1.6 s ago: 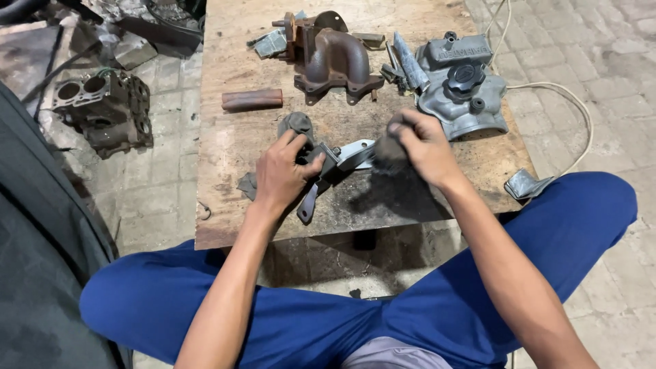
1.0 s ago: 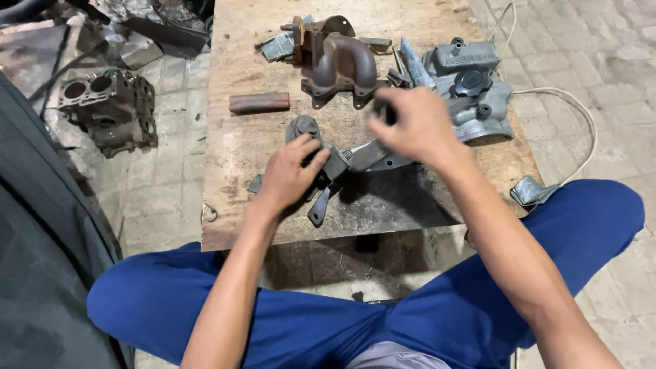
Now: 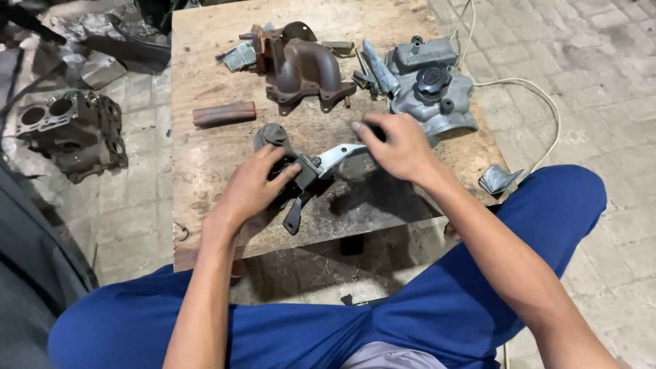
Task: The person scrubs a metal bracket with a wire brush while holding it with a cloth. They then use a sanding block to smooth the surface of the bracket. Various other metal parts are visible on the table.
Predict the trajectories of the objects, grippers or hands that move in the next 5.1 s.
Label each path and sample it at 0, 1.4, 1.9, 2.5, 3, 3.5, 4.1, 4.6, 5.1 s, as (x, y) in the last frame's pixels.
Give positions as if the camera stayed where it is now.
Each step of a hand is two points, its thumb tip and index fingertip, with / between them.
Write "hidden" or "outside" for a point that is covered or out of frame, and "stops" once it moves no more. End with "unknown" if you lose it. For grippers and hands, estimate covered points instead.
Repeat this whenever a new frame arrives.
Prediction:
long dark gray sanding block: (402, 146) (347, 152) (336, 158) (343, 154) (338, 159) (366, 146) (347, 144) (350, 156) (369, 133)
left hand: (293, 171)/(288, 161) (285, 167)/(287, 156) (285, 169)/(287, 159) (284, 168)/(285, 156) (283, 168)/(286, 157) (292, 165)/(281, 145) (283, 168)/(288, 158) stops
right hand: (356, 128)/(368, 141) (323, 153)/(326, 142) (299, 175)/(313, 162) (307, 170)/(313, 154) (302, 177)/(307, 159) (338, 136)/(342, 135) (308, 147)/(326, 142) (313, 158)/(330, 153) (325, 130)/(344, 128)

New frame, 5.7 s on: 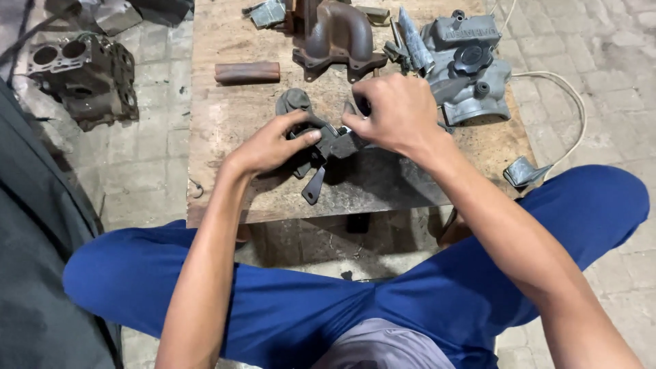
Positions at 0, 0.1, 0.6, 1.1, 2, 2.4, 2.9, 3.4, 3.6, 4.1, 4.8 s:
long dark gray sanding block: (393, 119) (389, 123) (393, 106) (364, 130) (370, 127) (355, 137) (383, 117) (389, 113) (422, 93) (419, 100) (370, 140)
left hand: (304, 138)/(309, 129) (302, 139)/(306, 130) (304, 138)/(307, 130) (313, 138)/(308, 116) (306, 137)/(310, 129) (313, 138)/(316, 128) (313, 135)/(305, 113) (314, 137)/(309, 116) (316, 138)/(308, 114) (317, 138)/(311, 116) (317, 138)/(322, 129)
right hand: (343, 112)/(371, 115) (346, 119)/(371, 114) (348, 102)/(371, 101) (315, 129)/(331, 125) (326, 130)/(349, 126) (310, 137)/(332, 137) (354, 96)/(356, 102) (354, 104)/(367, 111) (394, 72)/(400, 53) (391, 84)/(400, 79) (334, 126)/(342, 132)

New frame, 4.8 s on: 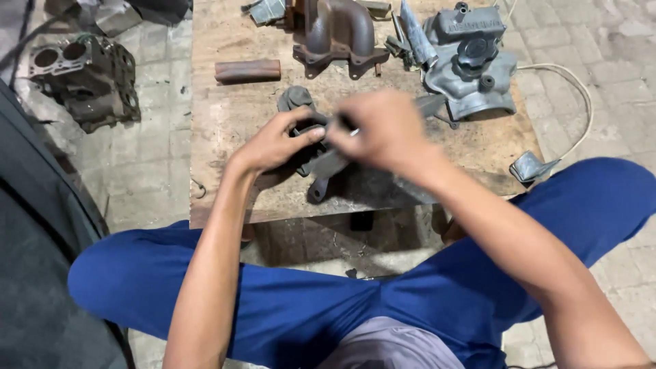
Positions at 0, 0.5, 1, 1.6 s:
long dark gray sanding block: (376, 136) (410, 109) (370, 129) (401, 110)
left hand: (322, 135)/(327, 125) (321, 133)/(312, 110) (315, 135)/(320, 111) (321, 135)/(317, 116)
right hand: (339, 123)/(347, 128) (375, 92)/(382, 98) (320, 123)/(338, 118) (369, 96)/(378, 104)

